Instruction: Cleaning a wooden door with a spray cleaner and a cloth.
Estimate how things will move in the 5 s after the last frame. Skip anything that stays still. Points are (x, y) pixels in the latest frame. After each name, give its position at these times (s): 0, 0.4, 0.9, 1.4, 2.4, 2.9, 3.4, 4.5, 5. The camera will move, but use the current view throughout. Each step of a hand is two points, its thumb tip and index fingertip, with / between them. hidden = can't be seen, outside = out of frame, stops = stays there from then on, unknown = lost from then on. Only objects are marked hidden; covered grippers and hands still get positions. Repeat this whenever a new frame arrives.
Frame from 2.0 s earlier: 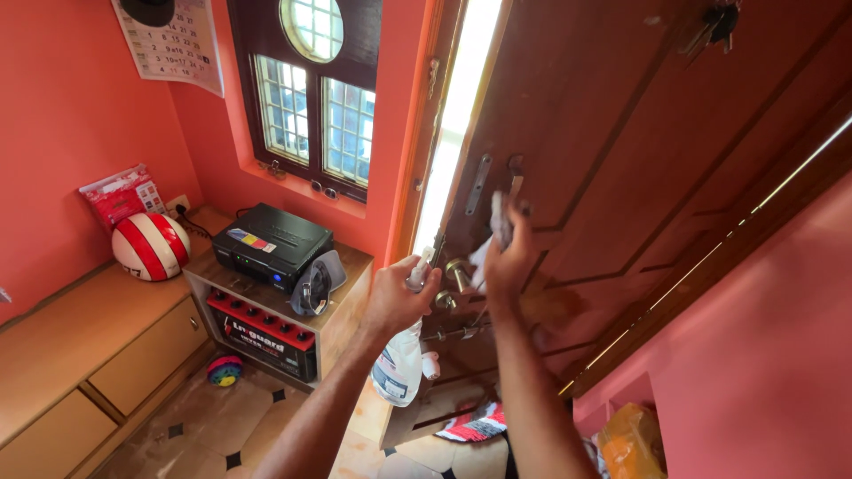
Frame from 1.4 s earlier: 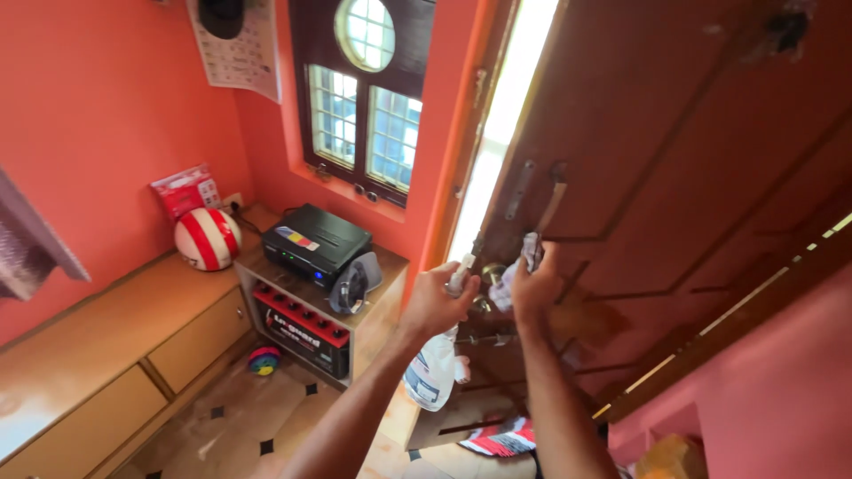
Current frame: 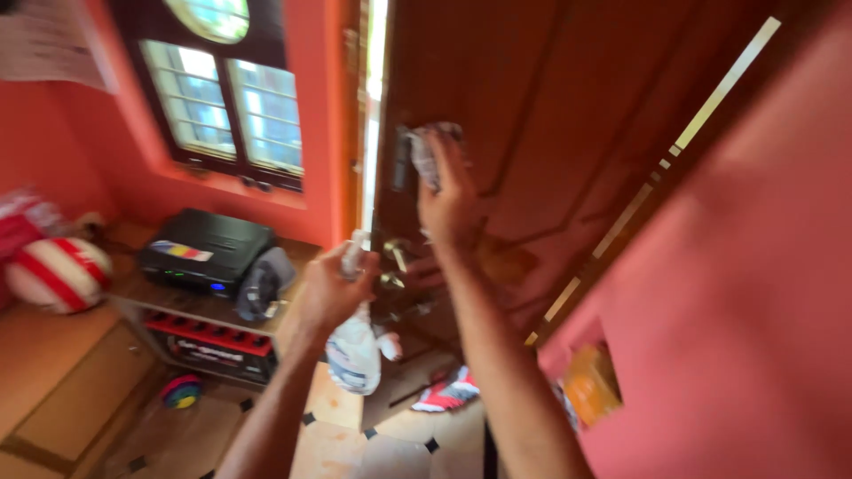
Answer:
clear spray bottle: (353, 335) (360, 336) (367, 365) (394, 362) (410, 364) (371, 372) (364, 371) (360, 373) (356, 376)
checkered cloth: (429, 153) (421, 237) (469, 279) (456, 285) (457, 285) (404, 292) (399, 314) (417, 303) (415, 301)
wooden door: (526, 166) (523, 172) (517, 183) (517, 183) (517, 183) (517, 183) (518, 186) (522, 189) (526, 186)
left hand: (375, 257)/(368, 259) (383, 257)/(374, 261) (396, 285)/(387, 293) (432, 285)/(422, 290) (447, 288)/(434, 290) (394, 293)/(383, 302) (385, 294)/(375, 305) (376, 293)/(367, 305) (374, 295)/(366, 307)
right hand: (431, 166)/(433, 134) (434, 229)/(442, 202) (488, 259)/(503, 243) (470, 268)/(483, 254) (463, 275)/(476, 256) (403, 285)/(417, 270) (416, 286)/(425, 266) (414, 259)/(417, 265) (415, 275)/(422, 266)

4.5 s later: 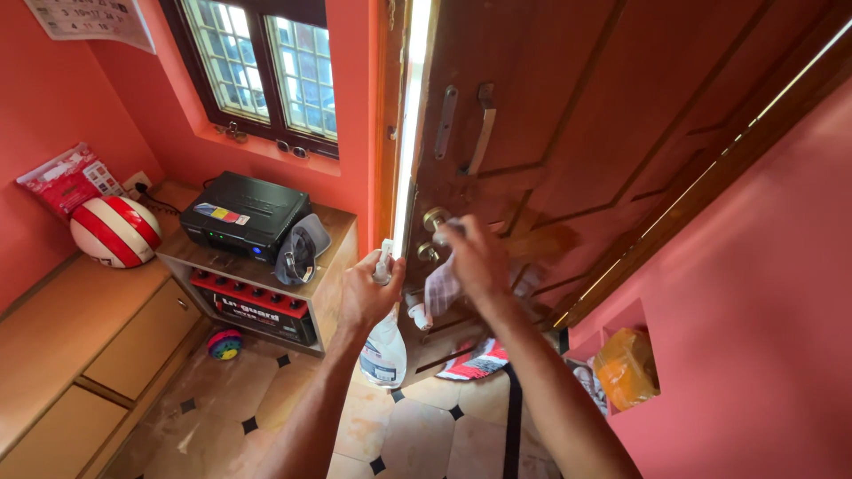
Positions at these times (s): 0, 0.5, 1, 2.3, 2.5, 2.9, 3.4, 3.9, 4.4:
clear spray bottle: (383, 338) (379, 340) (377, 344) (371, 352) (372, 370) (375, 405) stops
checkered cloth: (443, 273) (441, 271) (450, 249) (438, 296) (440, 308) (450, 335) (436, 363) (447, 362) (445, 341)
wooden door: (562, 157) (565, 154) (566, 157) (544, 180) (542, 189) (535, 209) (526, 231) (539, 234) (541, 232)
left hand: (402, 260)/(393, 272) (400, 262)/(392, 274) (400, 267)/(392, 276) (413, 278)/(404, 280) (417, 296)/(405, 298) (419, 324)/(406, 330) (423, 333)/(415, 325) (426, 334)/(420, 320) (421, 333)/(408, 317)
right hand: (442, 228)/(445, 234) (443, 244)/(450, 236) (438, 243)/(446, 233) (472, 264)/(460, 261) (472, 280)/(464, 275) (476, 309)/(484, 300) (453, 328)/(446, 300) (462, 333)/(445, 323) (468, 331)/(457, 317)

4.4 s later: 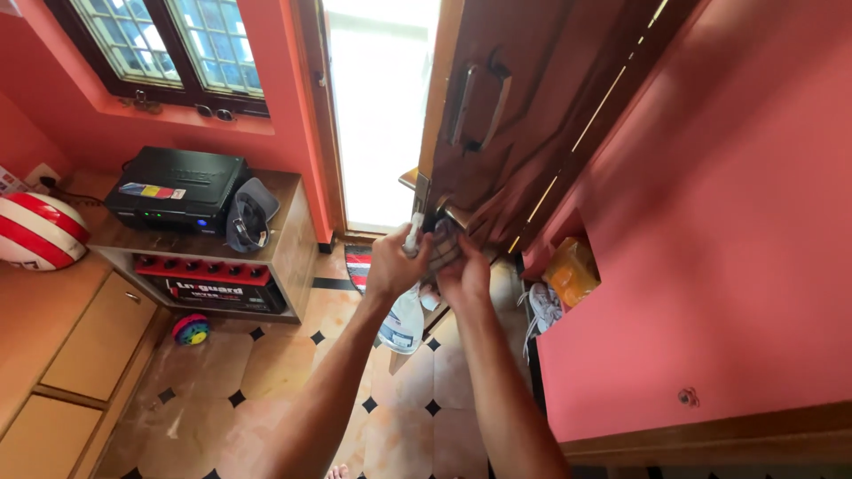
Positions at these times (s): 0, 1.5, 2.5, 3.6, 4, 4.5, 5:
clear spray bottle: (403, 310) (385, 308) (399, 341) (392, 336) (388, 337) (388, 337) (388, 352)
checkered cloth: (443, 249) (424, 308) (459, 275) (435, 252) (443, 274) (437, 289) (472, 274)
left hand: (430, 235)/(413, 226) (416, 234)/(404, 239) (437, 272)/(429, 271) (424, 272)/(416, 271) (422, 270)/(411, 276) (419, 271)/(409, 277) (428, 286)/(418, 289)
right hand: (462, 236)/(451, 226) (435, 251)/(436, 244) (476, 259)/(485, 244) (434, 253)/(444, 236) (466, 246)/(474, 239) (451, 264)/(454, 254) (482, 262)/(493, 249)

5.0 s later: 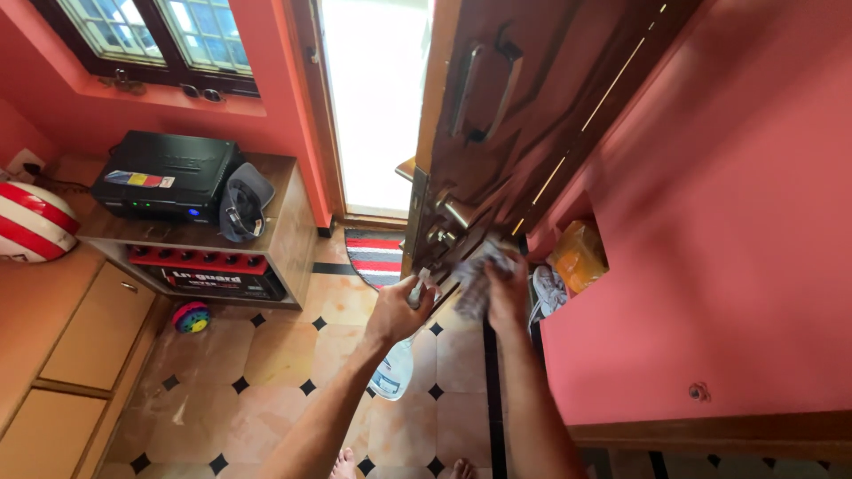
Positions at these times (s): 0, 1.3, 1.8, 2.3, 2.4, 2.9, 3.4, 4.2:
clear spray bottle: (393, 359) (396, 359) (395, 357) (403, 303) (400, 304) (397, 309) (386, 317) (307, 328)
checkered cloth: (479, 274) (482, 229) (498, 211) (472, 236) (480, 233) (478, 230) (451, 216) (447, 279)
wooden door: (516, 122) (516, 122) (516, 122) (535, 105) (532, 107) (528, 105) (497, 120) (385, 134)
left hand: (434, 290)/(423, 292) (434, 283)/(423, 290) (429, 282)/(418, 289) (420, 224)/(413, 229) (420, 224)/(414, 219) (423, 229)/(418, 219) (415, 242)/(411, 248) (364, 265)/(360, 266)
right hand: (489, 262)/(501, 248) (497, 212)/(502, 198) (508, 190)/(512, 176) (480, 218)/(490, 197) (494, 215)/(502, 197) (476, 218)/(473, 198) (443, 229)/(452, 206) (461, 270)/(477, 263)

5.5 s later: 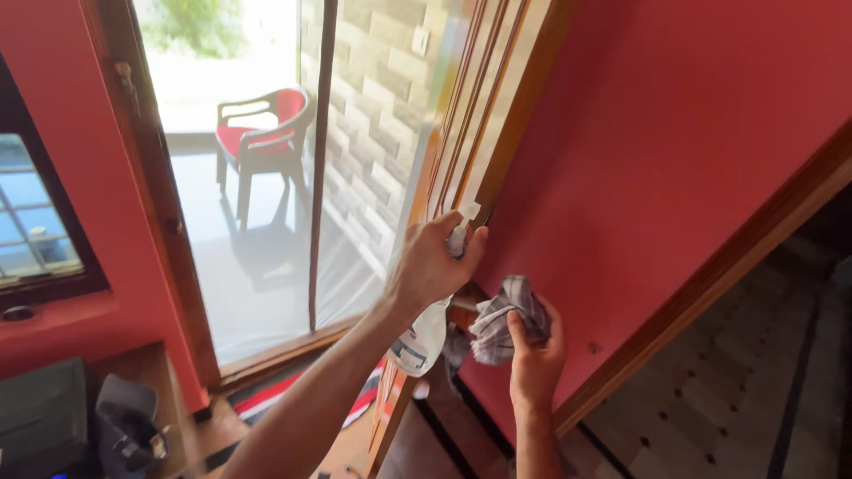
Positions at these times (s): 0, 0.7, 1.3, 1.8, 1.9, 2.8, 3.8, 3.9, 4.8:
clear spray bottle: (423, 319) (428, 196) (465, 36) (422, 178) (409, 219) (356, 414) (385, 260) (383, 263) (362, 285)
checkered cloth: (506, 319) (480, 281) (481, 274) (475, 284) (475, 283) (445, 281) outside outside (495, 99)
left hand: (484, 229)/(466, 239) (506, 45)/(486, 87) outside (510, 17)/(486, 46) (491, 71)/(469, 101) (398, 317)/(392, 323) (438, 150)/(430, 170) (436, 157)/(428, 178) (406, 185)/(399, 202)
right hand: (515, 313)/(534, 296) (512, 260)/(522, 248) (488, 265)/(511, 247) (488, 272)/(505, 258) (489, 276)/(509, 261) (418, 306)/(431, 279) outside outside (493, 114)/(476, 96)

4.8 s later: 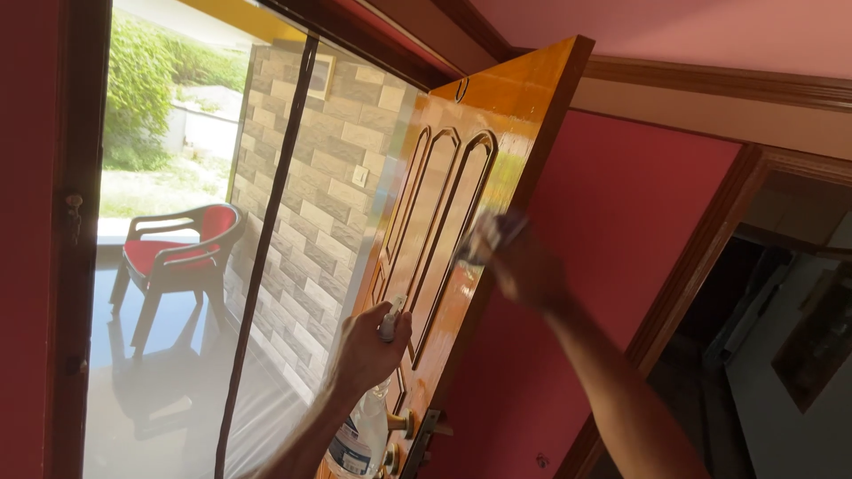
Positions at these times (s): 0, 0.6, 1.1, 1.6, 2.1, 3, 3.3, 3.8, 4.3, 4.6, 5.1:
clear spray bottle: (359, 426) (371, 455) outside outside outside outside outside outside outside outside outside
checkered cloth: (487, 237) (520, 182) (461, 348) (443, 417) (424, 459) (426, 470) outside outside outside (442, 446) (426, 456)
left hand: (406, 313)/(397, 329) (407, 346)/(398, 364) outside outside outside outside outside outside outside outside outside
right hand: (484, 249)/(472, 234) (496, 208)/(505, 177) (452, 380)/(457, 350) (442, 450)/(448, 416) outside/(430, 456) outside/(421, 452) outside outside outside (424, 466)/(441, 446) (420, 468)/(448, 446)

